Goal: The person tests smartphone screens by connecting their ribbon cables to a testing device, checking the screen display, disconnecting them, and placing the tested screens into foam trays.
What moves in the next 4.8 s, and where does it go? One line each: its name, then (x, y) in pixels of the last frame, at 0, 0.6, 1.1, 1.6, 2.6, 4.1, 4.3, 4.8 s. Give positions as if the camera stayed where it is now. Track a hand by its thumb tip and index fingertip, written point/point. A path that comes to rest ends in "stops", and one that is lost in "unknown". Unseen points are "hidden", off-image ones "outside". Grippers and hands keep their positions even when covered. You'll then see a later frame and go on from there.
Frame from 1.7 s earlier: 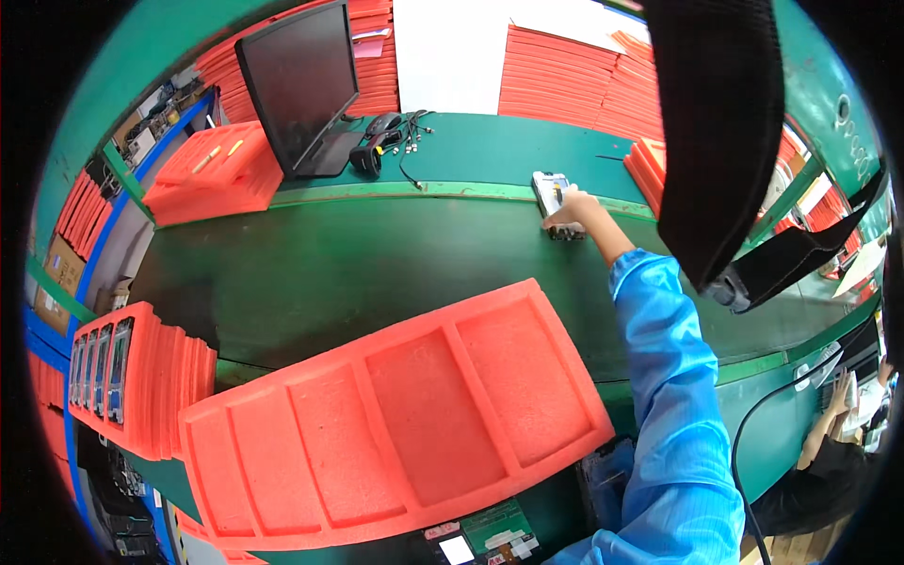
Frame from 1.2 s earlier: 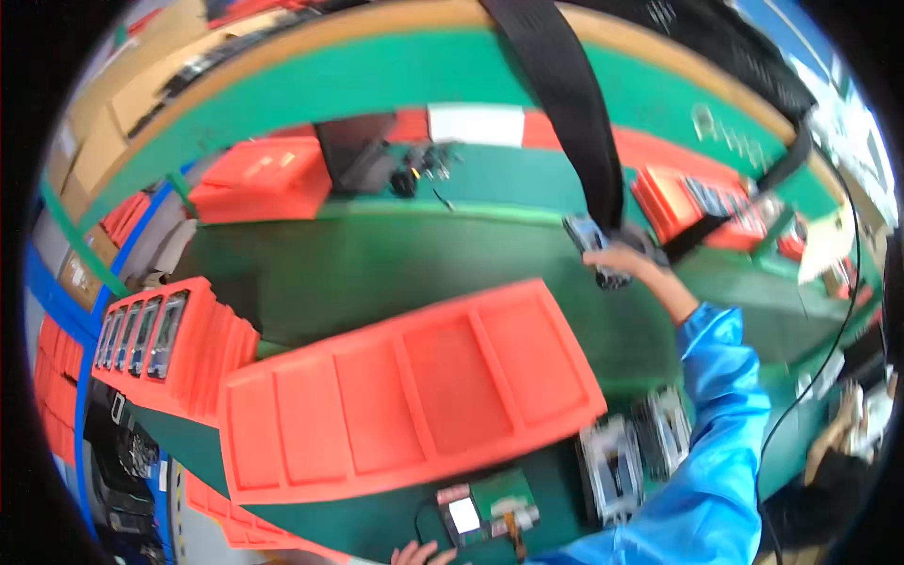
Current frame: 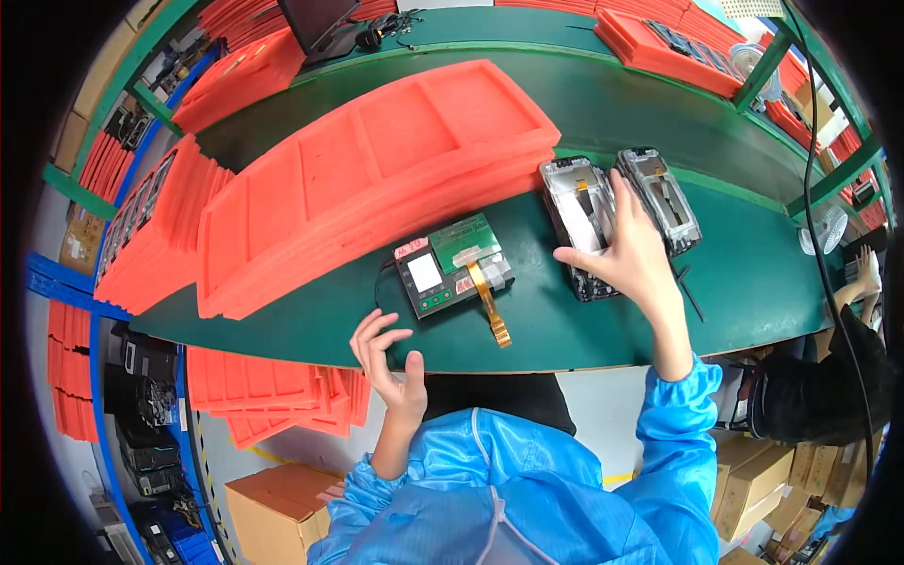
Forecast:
phone screen with metal frame: (581, 219) (632, 207) (586, 355) (576, 339) (543, 357) (526, 354) stops
left hand: (419, 352)/(405, 336) (424, 354)/(410, 347) (323, 247)/(293, 217) (312, 248)/(293, 229) (507, 335)/(502, 315) (506, 348)/(495, 308) (453, 330)/(439, 300) (425, 333)/(421, 305)
right hand: (573, 246)/(626, 171) (622, 250)/(655, 186) (576, 331)/(559, 302) (588, 330)/(578, 304) (541, 354)/(543, 358) (519, 354)/(518, 357) (519, 353)/(519, 354) (527, 351)/(528, 345)

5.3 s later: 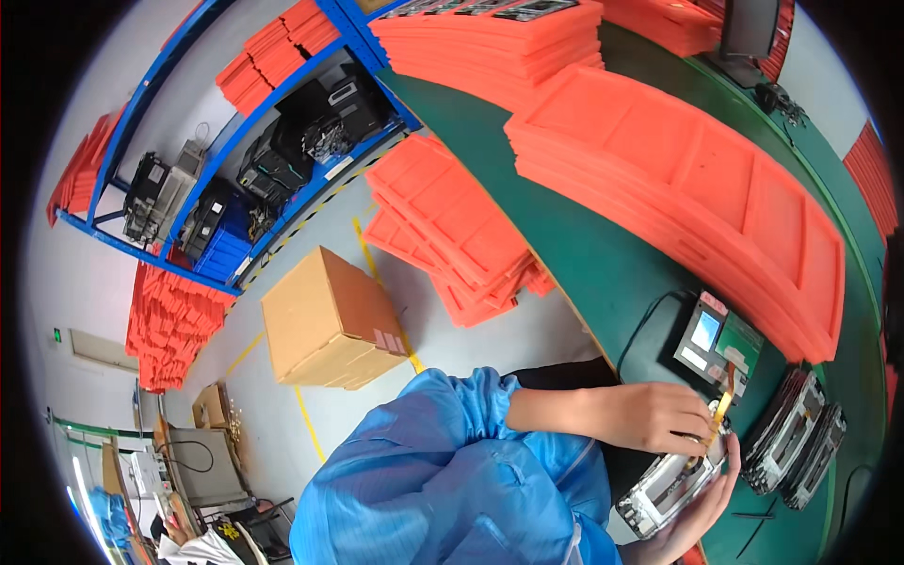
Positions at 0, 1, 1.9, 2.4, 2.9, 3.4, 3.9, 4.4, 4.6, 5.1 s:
phone screen with metal frame: (677, 477) (720, 421) (711, 426) (714, 425) (708, 426) (710, 442) (710, 430) (713, 433) (712, 432) (672, 467)
left hand: (681, 452)/(701, 448) (718, 398)/(713, 406) (710, 413)/(711, 420) (689, 401)/(696, 410) (683, 402)/(689, 412) (666, 339)/(667, 334) (663, 352)/(665, 347) (665, 332)/(660, 324) (677, 340)/(671, 324) (681, 402)/(685, 399)
right hand: (734, 469)/(739, 441) (723, 457)/(722, 448) (726, 467)/(727, 453) (674, 461)/(733, 432) (674, 469)/(685, 453) (683, 458)/(698, 440) (692, 444)/(687, 436) (702, 446)/(691, 437) (702, 445)/(690, 437) (678, 476)/(700, 458)

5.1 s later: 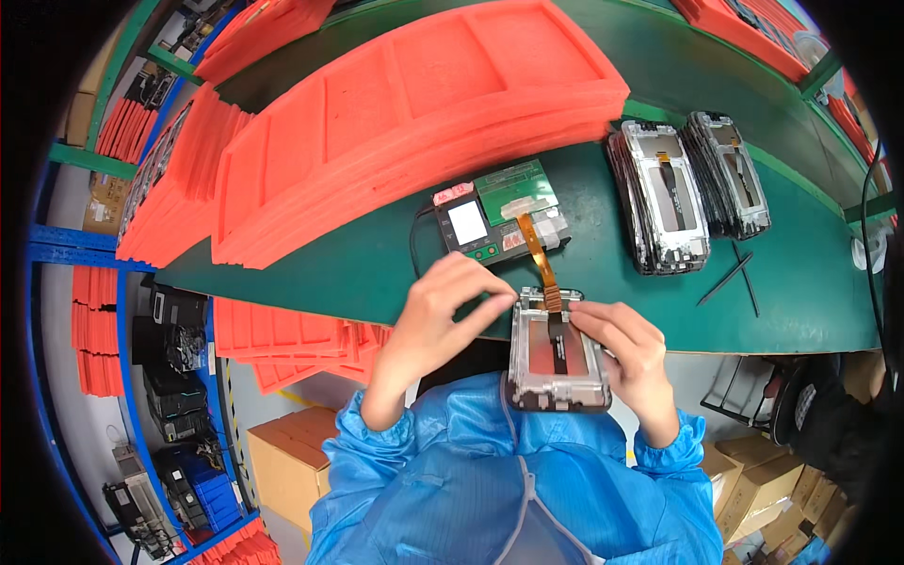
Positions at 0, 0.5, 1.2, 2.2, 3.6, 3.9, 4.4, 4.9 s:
phone screen with metal frame: (558, 353) (547, 361) (370, 197) (239, 183) stops
phone screen with metal frame: (664, 194) (664, 194) (664, 194) (662, 189) (599, 320) (590, 325) (584, 319) (584, 320)
left hand: (503, 299)/(504, 293) (542, 319)/(539, 312) (335, 198)/(330, 205) (332, 179)/(325, 151) (546, 296)/(552, 277) (546, 293)/(551, 277) (563, 306)/(553, 274) (560, 311)/(553, 279)
right hand: (586, 344)/(581, 316) (577, 357)/(572, 326) (648, 314)/(657, 288) (649, 224)/(694, 179) (618, 320)/(599, 306) (597, 315)/(599, 283) (580, 323)/(581, 323) (577, 320)/(577, 322)

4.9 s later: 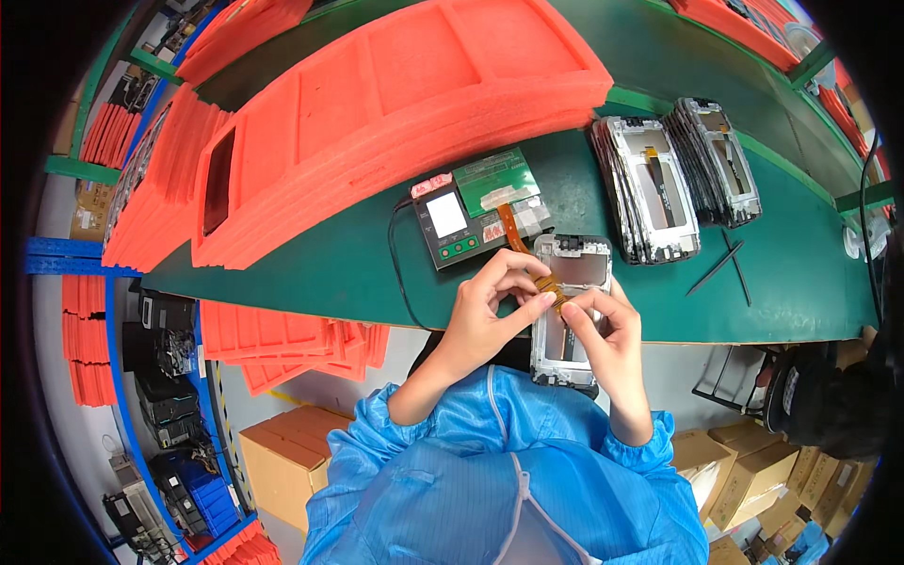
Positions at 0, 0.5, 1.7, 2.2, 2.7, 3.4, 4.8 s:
phone screen with metal frame: (571, 312) (565, 311) (525, 262) (526, 257) (533, 265) (540, 271) (558, 335)
left hand: (546, 303)/(538, 271) (540, 303)/(524, 248) (477, 255)/(507, 263) (482, 261)/(508, 258) (489, 268)/(512, 266) (495, 274)/(515, 275) (448, 255)/(446, 256)
right hand: (563, 312)/(564, 314) (567, 304)/(566, 308) (552, 299)/(553, 264) (539, 317)/(549, 274) (540, 321)/(550, 270) (533, 314)/(558, 259) (569, 323)/(573, 306)

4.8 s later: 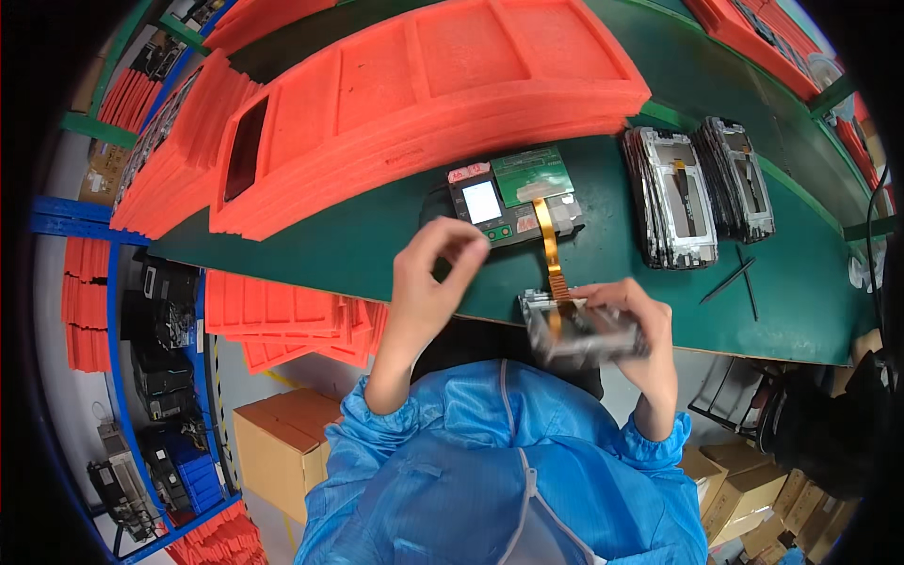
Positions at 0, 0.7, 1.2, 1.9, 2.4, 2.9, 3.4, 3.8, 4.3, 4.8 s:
phone screen with metal frame: (582, 329) (555, 348) (590, 311) (294, 110) (308, 108) (301, 113) stops
phone screen with metal frame: (677, 196) (677, 196) (677, 196) (675, 197) (719, 192) (631, 296) (602, 315) (587, 309) stops
left hand: (480, 242)/(477, 243) (543, 301)/(543, 297) (527, 350)/(524, 323) (285, 108)/(267, 98) (301, 127)/(297, 103) (534, 292)/(534, 262) (563, 285)/(558, 263) stops
right hand: (591, 320)/(597, 303) (579, 340)/(582, 319) (584, 349)/(592, 330) (660, 230)/(705, 193) (687, 248)/(741, 189) (636, 300)/(645, 286) (604, 311)/(605, 313) (581, 312)/(578, 315) stops

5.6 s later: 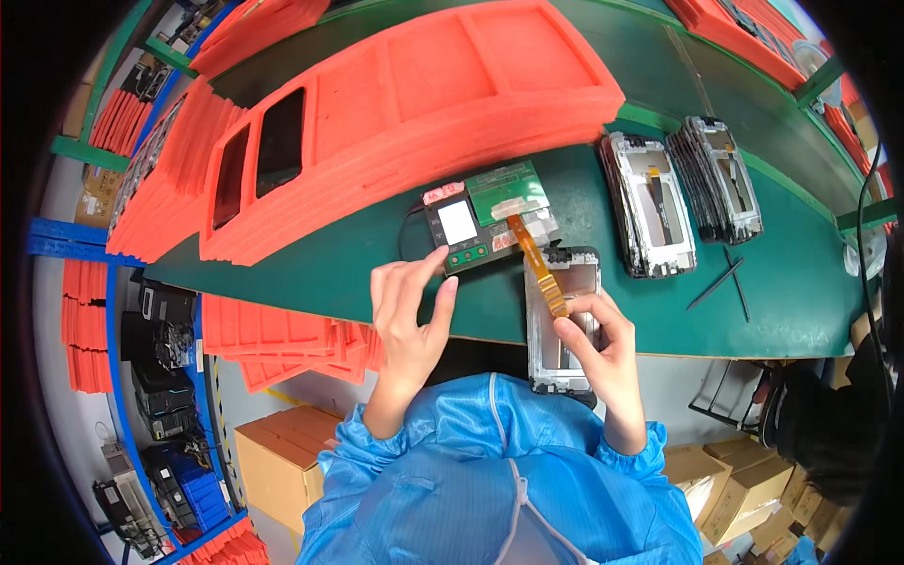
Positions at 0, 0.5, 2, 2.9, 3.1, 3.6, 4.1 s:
phone screen with metal frame: (565, 321) (561, 352) (536, 272) (545, 287) (536, 277) stops
left hand: (451, 279)/(445, 253) (525, 346)/(546, 338) (494, 275)/(513, 274) (500, 287)/(518, 287) (491, 282)/(512, 283) (429, 259)/(415, 266) (450, 257)/(432, 257)
right hand: (554, 325)/(561, 315) (590, 317)/(568, 294) (535, 333)/(561, 256) (557, 288)/(571, 252) (568, 314)/(568, 285) (561, 319)/(553, 305) (557, 321)/(553, 312)

